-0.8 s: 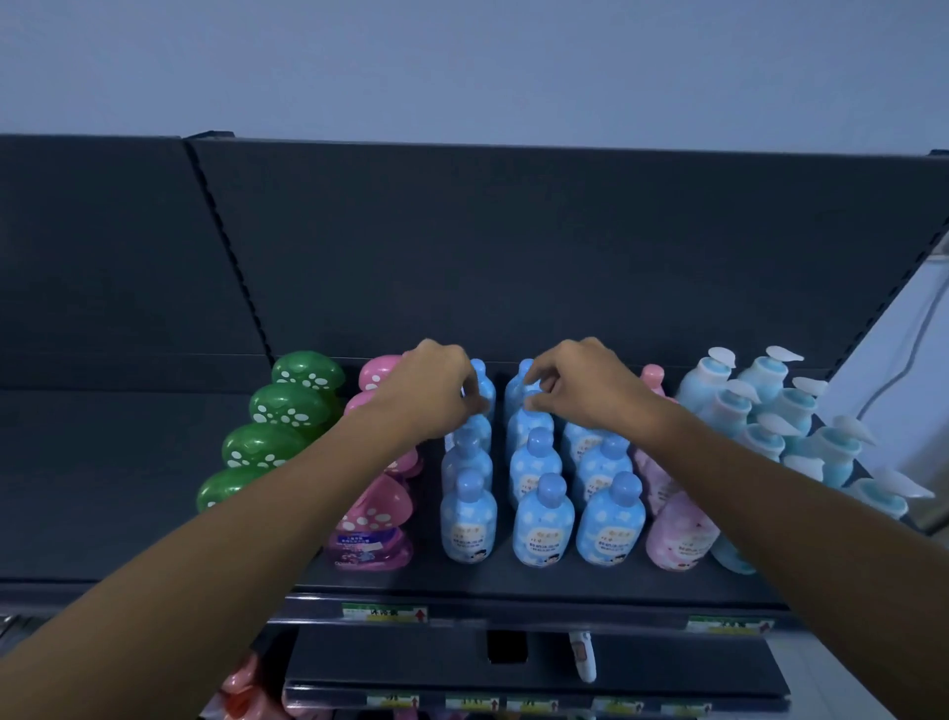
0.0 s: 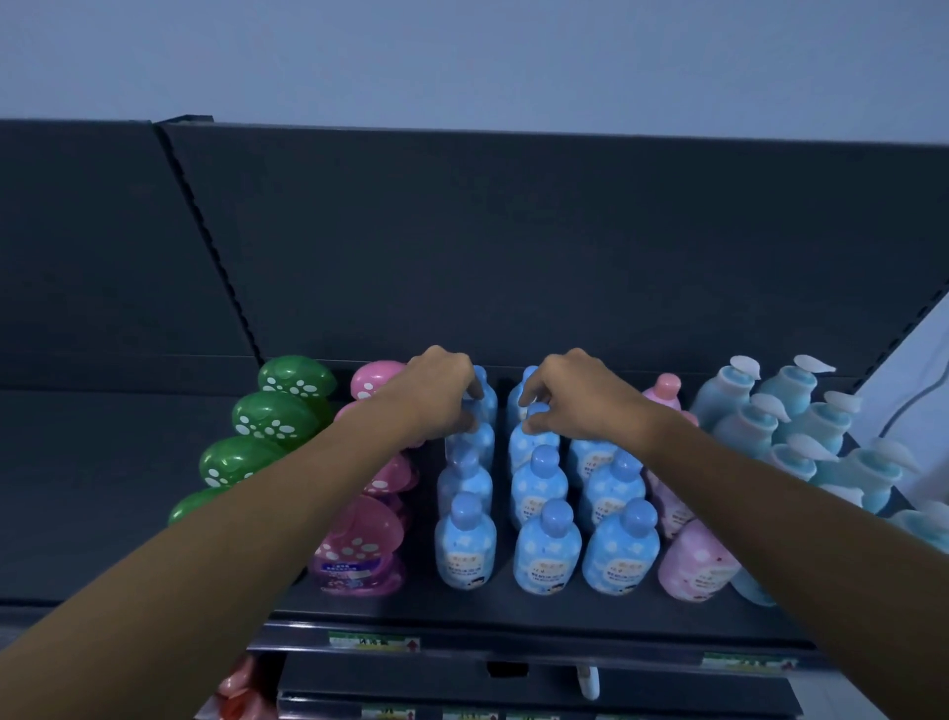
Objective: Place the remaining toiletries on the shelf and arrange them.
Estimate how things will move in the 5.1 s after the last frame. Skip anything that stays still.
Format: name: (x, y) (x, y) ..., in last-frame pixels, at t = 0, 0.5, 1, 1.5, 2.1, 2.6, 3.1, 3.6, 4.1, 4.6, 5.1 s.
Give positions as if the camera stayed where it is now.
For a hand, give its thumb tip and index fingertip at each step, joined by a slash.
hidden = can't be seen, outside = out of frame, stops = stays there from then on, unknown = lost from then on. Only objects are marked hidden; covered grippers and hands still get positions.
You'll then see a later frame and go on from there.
left hand: (475, 424)/(476, 389) (485, 387)/(481, 363) (485, 387)/(468, 366) (630, 463)/(624, 439) (671, 519)/(655, 502) (671, 451)/(639, 471) (627, 466)/(622, 473) (644, 426)/(611, 431) (622, 425)/(613, 404) (635, 416)/(618, 397) (871, 512)/(827, 457)
right hand: (524, 423)/(524, 401) (522, 387)/(521, 367) (528, 378)/(532, 349) (705, 487)/(696, 467) (722, 533)/(720, 519) (713, 451)/(707, 439) (697, 473)/(687, 453) (682, 421)/(686, 406) (685, 431)/(678, 412) (716, 410)/(718, 390) (935, 507)/(933, 478)

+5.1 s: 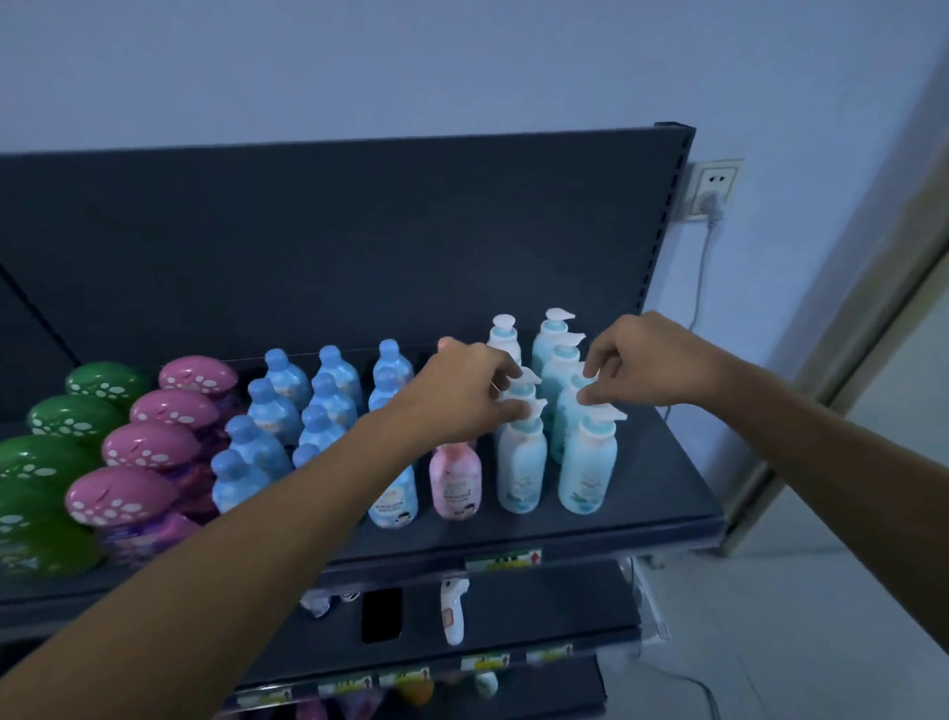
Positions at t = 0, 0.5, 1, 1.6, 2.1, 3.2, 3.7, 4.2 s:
left hand: (530, 409)/(516, 376) (544, 413)/(522, 409) (525, 371)/(519, 351) (508, 380)/(526, 363) (491, 357)/(504, 342) (463, 332)/(487, 327) (499, 332)/(515, 314) (501, 329)/(513, 318)
right hand: (576, 398)/(585, 380) (587, 425)/(591, 402) (575, 369)/(581, 346) (572, 383)/(571, 364) (563, 331)/(578, 329) (552, 311)/(565, 311) (548, 321)/(549, 308) (549, 322)/(546, 308)

